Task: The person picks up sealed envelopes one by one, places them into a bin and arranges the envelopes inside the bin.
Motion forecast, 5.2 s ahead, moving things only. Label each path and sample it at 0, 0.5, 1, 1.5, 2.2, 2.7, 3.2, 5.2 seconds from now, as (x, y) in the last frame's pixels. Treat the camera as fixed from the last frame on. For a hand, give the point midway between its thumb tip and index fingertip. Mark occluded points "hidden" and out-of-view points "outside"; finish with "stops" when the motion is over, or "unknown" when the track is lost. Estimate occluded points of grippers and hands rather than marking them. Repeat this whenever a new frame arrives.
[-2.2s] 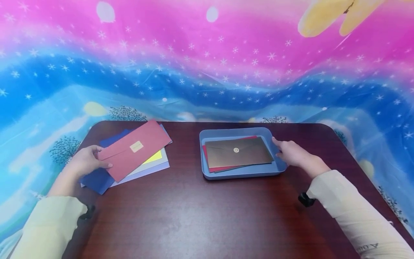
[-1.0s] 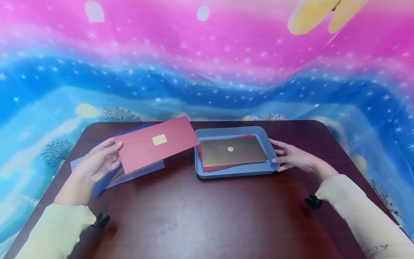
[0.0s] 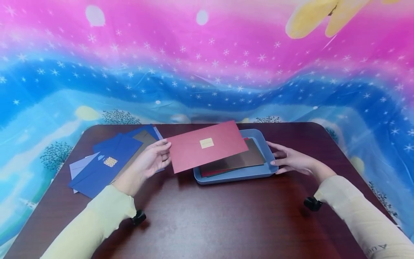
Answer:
dark red envelope with square gold seal: (206, 145) (224, 147) (232, 152) (234, 151) (232, 154) stops
left hand: (172, 143) (190, 141) (202, 142) (202, 140) (195, 130) (178, 120) (140, 116) (89, 174)

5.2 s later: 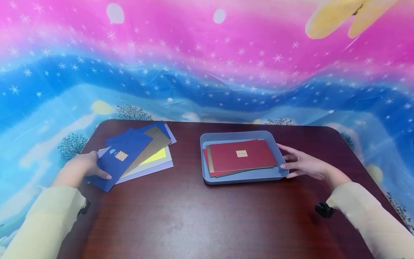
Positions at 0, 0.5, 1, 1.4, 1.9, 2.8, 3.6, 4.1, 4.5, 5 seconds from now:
navy envelope with gold emblem: (120, 158) (120, 156) (124, 155) (132, 152) (143, 148) (164, 141) (205, 144) (233, 155) (239, 156) (242, 155)
left hand: (102, 167) (98, 166) (100, 158) (107, 152) unknown

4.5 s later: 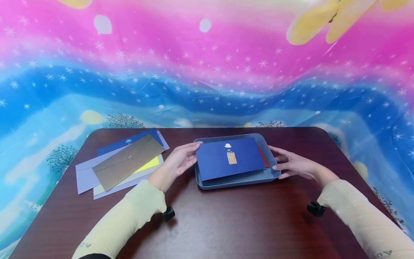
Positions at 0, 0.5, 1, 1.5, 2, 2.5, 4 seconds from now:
left hand: (201, 144) (207, 144) (203, 143) (208, 144) (203, 140) (198, 143) (164, 137)

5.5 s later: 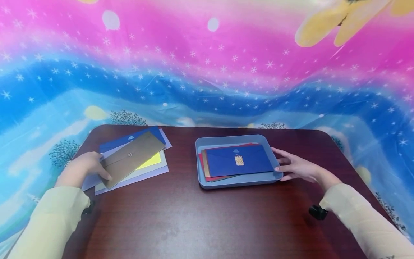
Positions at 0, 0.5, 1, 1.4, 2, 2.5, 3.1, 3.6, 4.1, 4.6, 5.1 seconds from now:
gold envelope with round seal: (130, 157) (130, 157) (131, 157) (133, 154) (133, 147) (152, 145) (175, 142) (205, 149) (229, 157) (235, 159) (236, 158)
left hand: (105, 167) (103, 167) (106, 168) (107, 159) (103, 144) unknown

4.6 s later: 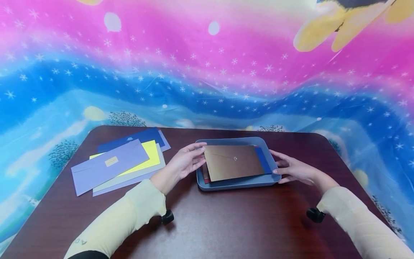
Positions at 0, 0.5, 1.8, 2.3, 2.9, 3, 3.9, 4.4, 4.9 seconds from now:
lavender envelope with gold seal: (111, 163) (111, 163) (111, 163) (111, 163) (111, 163) (111, 163) (111, 163) (118, 162) (125, 161)
left hand: (207, 147) (203, 146) (199, 133) (173, 140) (125, 141) (117, 144) unknown

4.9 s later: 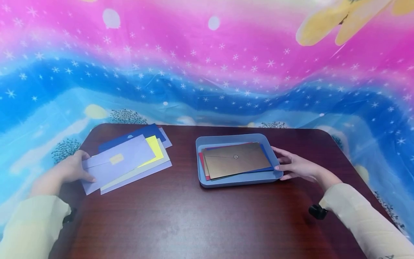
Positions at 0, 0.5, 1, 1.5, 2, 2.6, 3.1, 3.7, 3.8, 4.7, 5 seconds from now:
lavender envelope with gold seal: (126, 158) (132, 157) (140, 150) (140, 135) (163, 129) (211, 143) (230, 151) (231, 159) stops

